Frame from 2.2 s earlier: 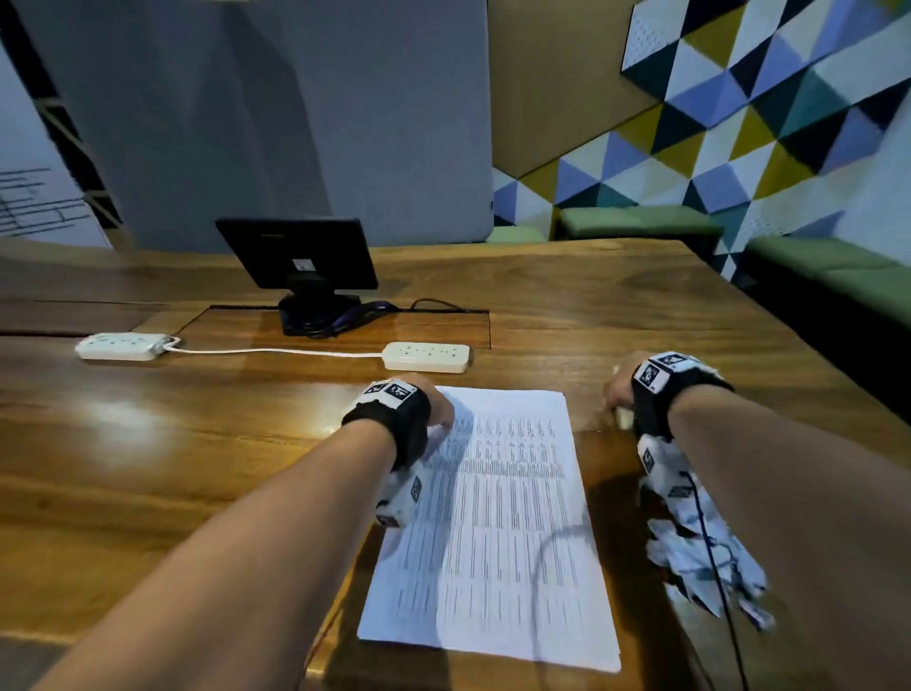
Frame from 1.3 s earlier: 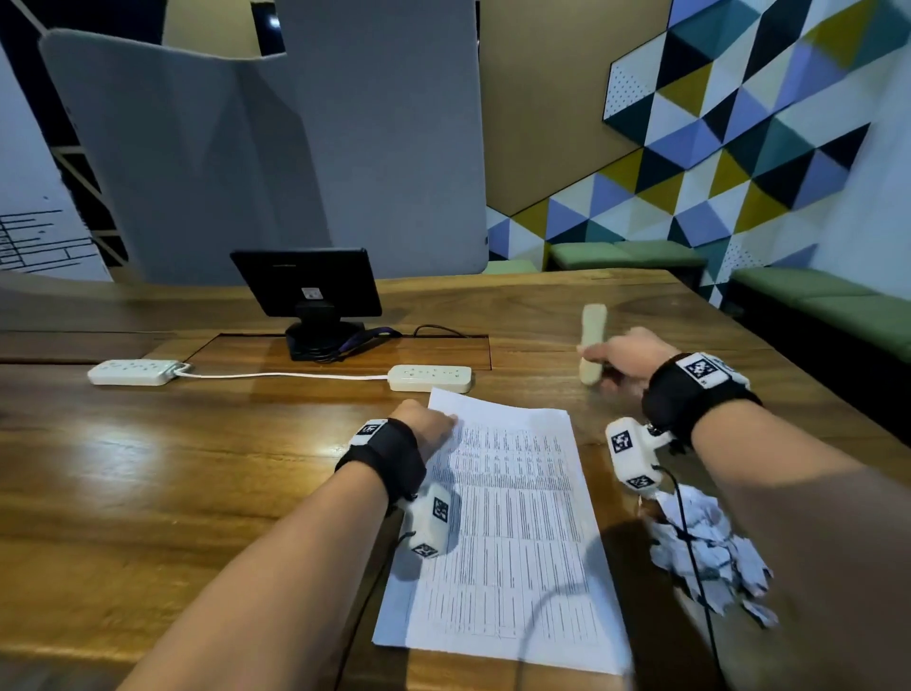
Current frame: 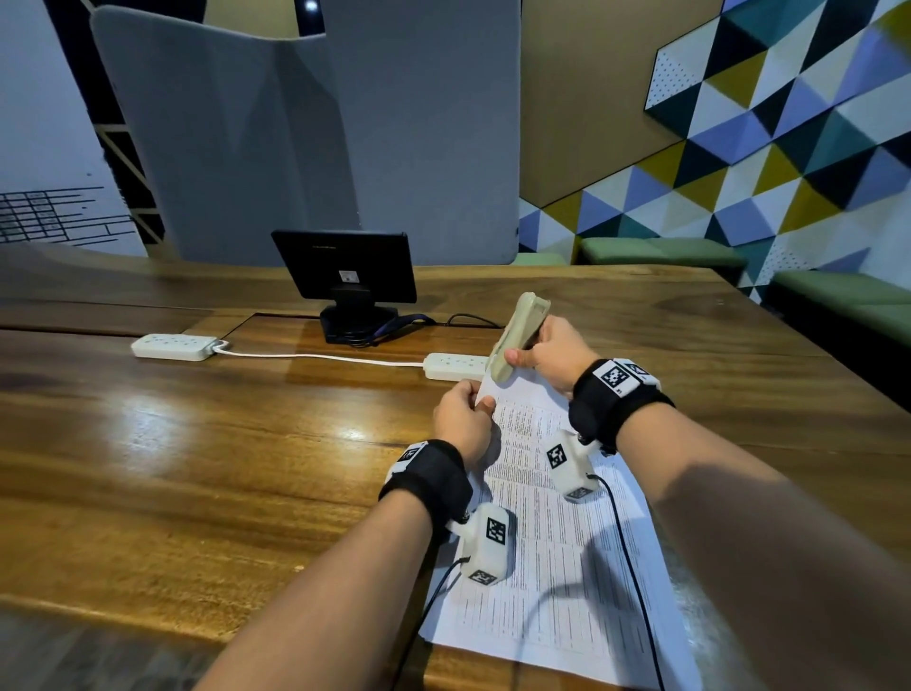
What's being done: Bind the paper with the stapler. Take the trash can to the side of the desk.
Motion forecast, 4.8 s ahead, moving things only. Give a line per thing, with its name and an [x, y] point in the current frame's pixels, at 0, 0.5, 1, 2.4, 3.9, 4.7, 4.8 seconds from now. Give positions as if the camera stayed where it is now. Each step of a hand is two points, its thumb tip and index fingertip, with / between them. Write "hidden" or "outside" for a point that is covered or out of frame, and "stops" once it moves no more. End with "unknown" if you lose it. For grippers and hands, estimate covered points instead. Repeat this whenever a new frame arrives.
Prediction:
beige stapler: [518, 336] [521, 344] [519, 341] [647, 415] [665, 421] stops
printed paper sheets: [555, 524] [548, 524] [554, 528] [545, 523] [539, 511] stops
left hand: [489, 396]/[495, 393] [509, 382]/[499, 369] [509, 381]/[498, 375] [476, 437]/[468, 443] outside outside outside
right hand: [504, 359]/[504, 339] [512, 372]/[509, 352] [510, 364]/[512, 350] [654, 391]/[663, 400] outside outside outside

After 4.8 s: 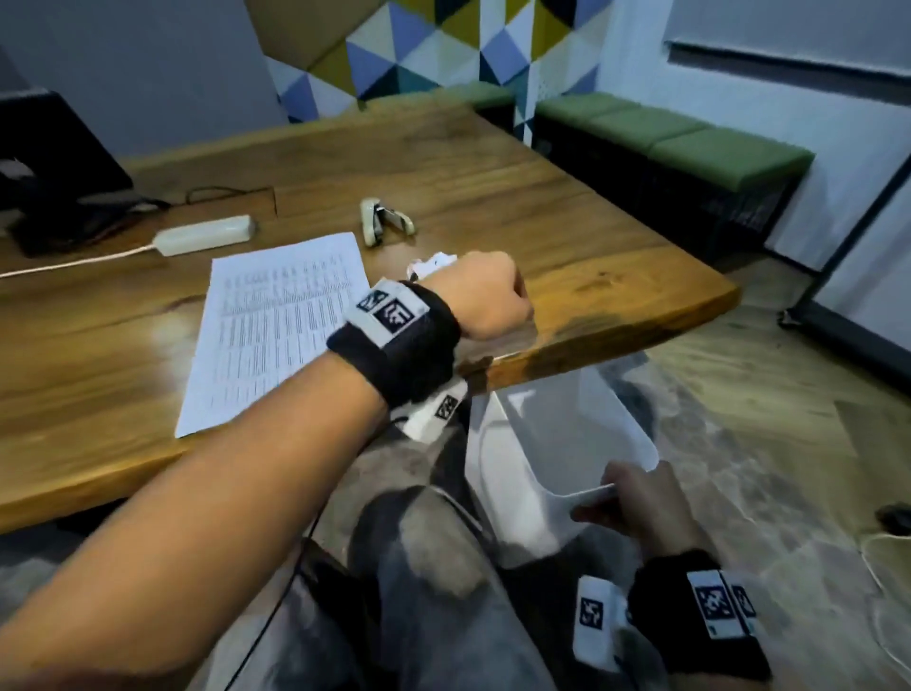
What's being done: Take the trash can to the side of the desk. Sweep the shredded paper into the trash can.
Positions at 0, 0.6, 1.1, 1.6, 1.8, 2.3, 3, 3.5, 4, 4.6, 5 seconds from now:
white trash can: [561, 453] [547, 451] [525, 444] stops
pile of shredded paper: [433, 266] [485, 306] [491, 313] [464, 300] [471, 316] [476, 332] [462, 299] [456, 289] [461, 305] [467, 298] [473, 302]
left hand: [528, 305]/[517, 320] [500, 270]/[485, 290] [490, 287]/[479, 306] [508, 328]/[498, 346] [529, 313]/[533, 327] [488, 302]/[476, 324] [499, 318]/[492, 338] [501, 323]/[505, 339] [440, 294]/[427, 315] [471, 331]/[488, 335] [483, 325]/[501, 317]
right hand: [616, 489]/[605, 476] [599, 472]/[600, 457] [575, 460]/[573, 452] [569, 461]/[570, 447] [566, 462]/[568, 447] [568, 458]/[570, 446] [570, 455]/[574, 441] [570, 457]/[575, 443] [563, 455]/[568, 444] stops

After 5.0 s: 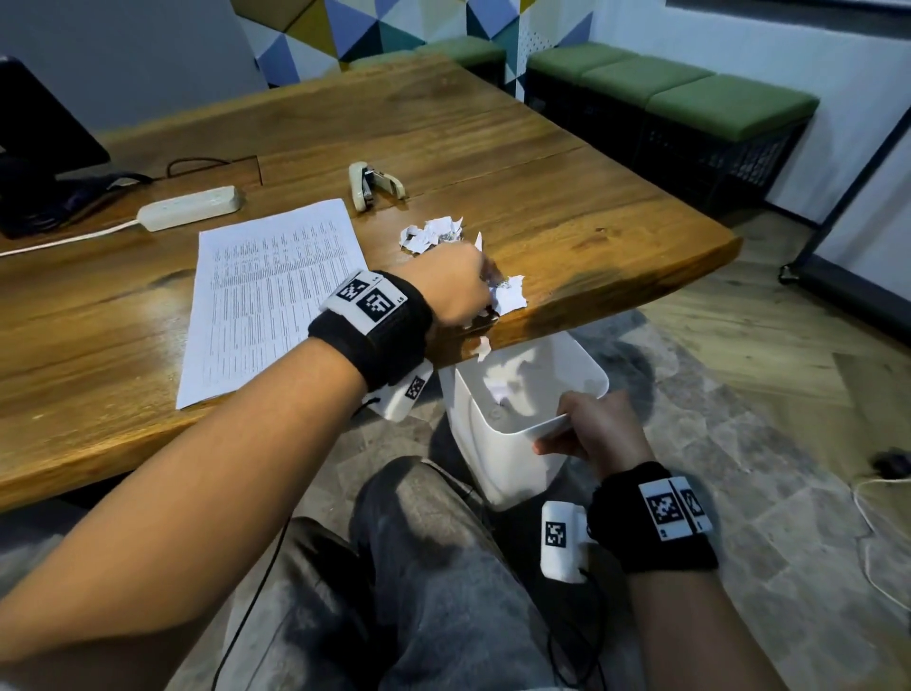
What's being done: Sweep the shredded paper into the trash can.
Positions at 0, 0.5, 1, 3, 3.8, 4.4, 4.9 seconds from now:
pile of shredded paper: [467, 265] [477, 280] [447, 245] [457, 274] [486, 285] [489, 314] [488, 296]
left hand: [479, 286]/[497, 279] [488, 287]/[511, 286] [503, 277]/[527, 278] [412, 269]/[405, 270] [485, 243]/[502, 253] [521, 278]/[550, 285] [498, 247]/[529, 253]

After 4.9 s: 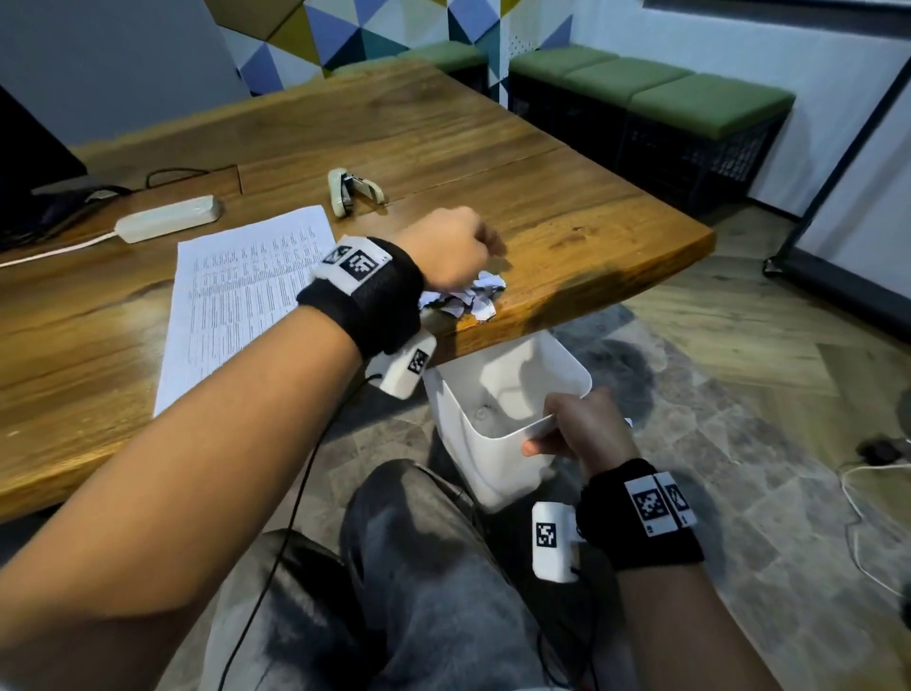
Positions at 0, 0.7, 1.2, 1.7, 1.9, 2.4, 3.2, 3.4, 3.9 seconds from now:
pile of shredded paper: [465, 298] [498, 310] [471, 304] [445, 299] [445, 299] [444, 302] [457, 316] [482, 342] [479, 316]
left hand: [471, 249]/[504, 254] [482, 289]/[506, 299] [488, 281]/[516, 298] [440, 263]/[459, 260] [413, 258]/[403, 273] [425, 252]/[430, 253] [422, 305]/[413, 317] [451, 325]/[445, 334] [432, 286]/[422, 306]

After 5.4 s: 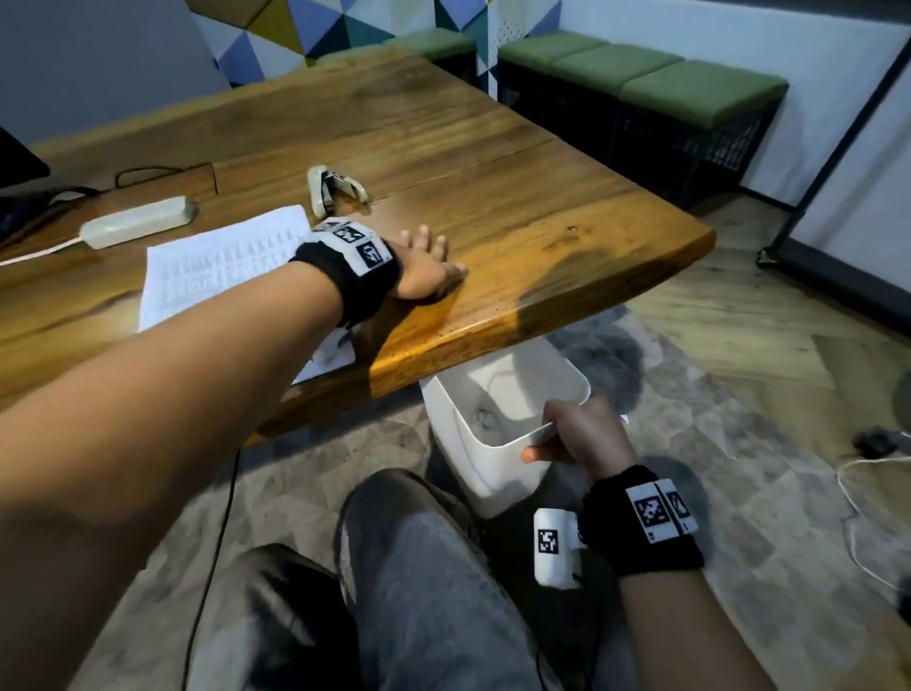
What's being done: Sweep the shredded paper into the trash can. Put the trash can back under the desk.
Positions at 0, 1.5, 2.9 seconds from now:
white trash can: [503, 417] [515, 421] [528, 520]
pile of shredded paper: [487, 420] [494, 427] [525, 565]
left hand: [459, 273]/[435, 252] [523, 334]/[491, 285] [521, 483]/[522, 484]
right hand: [549, 422]/[553, 414] [567, 429]/[550, 423] [556, 547]/[568, 549]

